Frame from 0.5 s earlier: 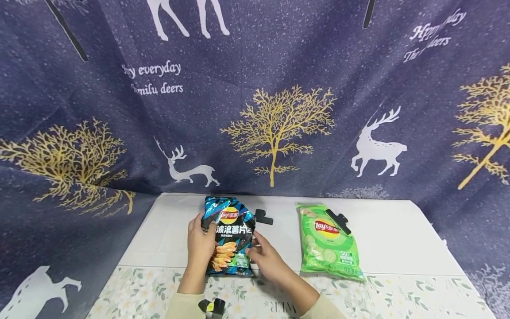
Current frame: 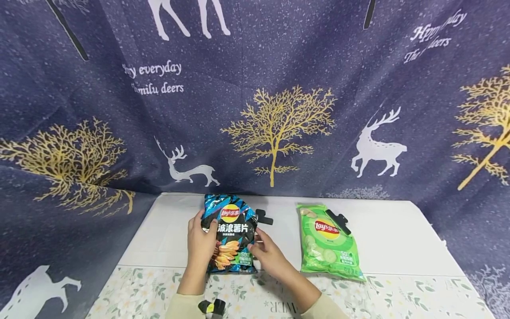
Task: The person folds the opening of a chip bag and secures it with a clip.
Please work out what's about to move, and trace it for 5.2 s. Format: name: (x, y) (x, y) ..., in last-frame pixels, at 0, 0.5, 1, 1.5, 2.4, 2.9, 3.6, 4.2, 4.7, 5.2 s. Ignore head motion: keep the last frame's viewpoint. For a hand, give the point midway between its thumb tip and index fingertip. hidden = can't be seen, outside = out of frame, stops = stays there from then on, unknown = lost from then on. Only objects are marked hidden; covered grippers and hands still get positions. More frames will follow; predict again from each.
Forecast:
left hand: (207, 215) (203, 214) (202, 213) (199, 208) (216, 198) (222, 201) (221, 201) stops
right hand: (250, 235) (252, 229) (251, 228) (251, 229) (249, 231) (250, 231) (251, 231) (254, 223) (250, 228) (248, 231)

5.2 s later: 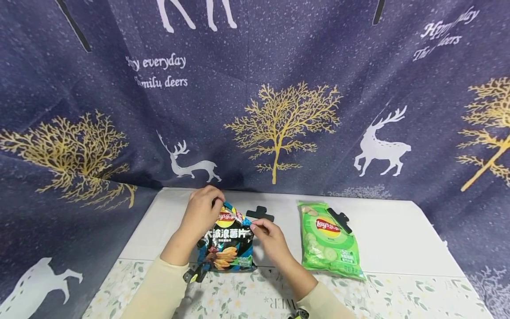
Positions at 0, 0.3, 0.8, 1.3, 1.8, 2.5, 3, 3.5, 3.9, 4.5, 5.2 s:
black bag clip: (261, 214) (261, 214) (261, 214) (261, 214) (261, 214) (260, 214) (261, 214) (263, 214) (263, 216) (264, 219) (265, 226)
right hand: (250, 228) (249, 227) (249, 228) (256, 217) (257, 220) (258, 223) (260, 225) (261, 224) (264, 225) stops

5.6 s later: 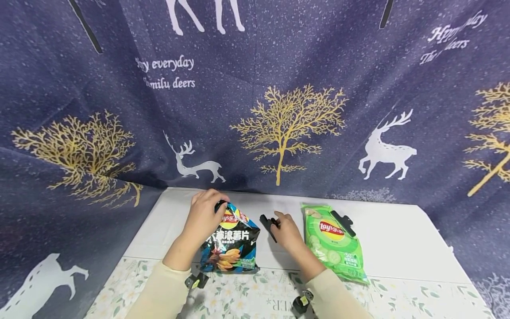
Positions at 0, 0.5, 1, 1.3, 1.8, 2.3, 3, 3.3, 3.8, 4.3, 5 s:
black bag clip: (269, 227) (267, 222) (262, 216) (260, 216) (257, 217) (253, 218) (251, 217) (249, 217) stops
right hand: (272, 219) (270, 222) (265, 214) (264, 214) (260, 212) (256, 214) (253, 213) stops

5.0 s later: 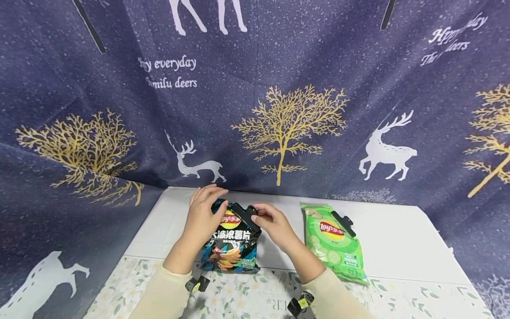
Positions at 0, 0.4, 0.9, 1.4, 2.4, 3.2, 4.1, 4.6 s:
blue and black chip bag: (231, 237) (231, 236) (235, 233) (239, 232) (243, 232) stops
black bag clip: (246, 216) (250, 217) (255, 217) (259, 217) (264, 215) (266, 217) (261, 217) (259, 219)
left hand: (226, 197) (212, 191) (210, 199) (215, 205) (220, 215) (225, 218) (224, 222) (225, 225)
right hand: (250, 213) (255, 213) (260, 214) (265, 214) (272, 218) (274, 224) (270, 230) (269, 232)

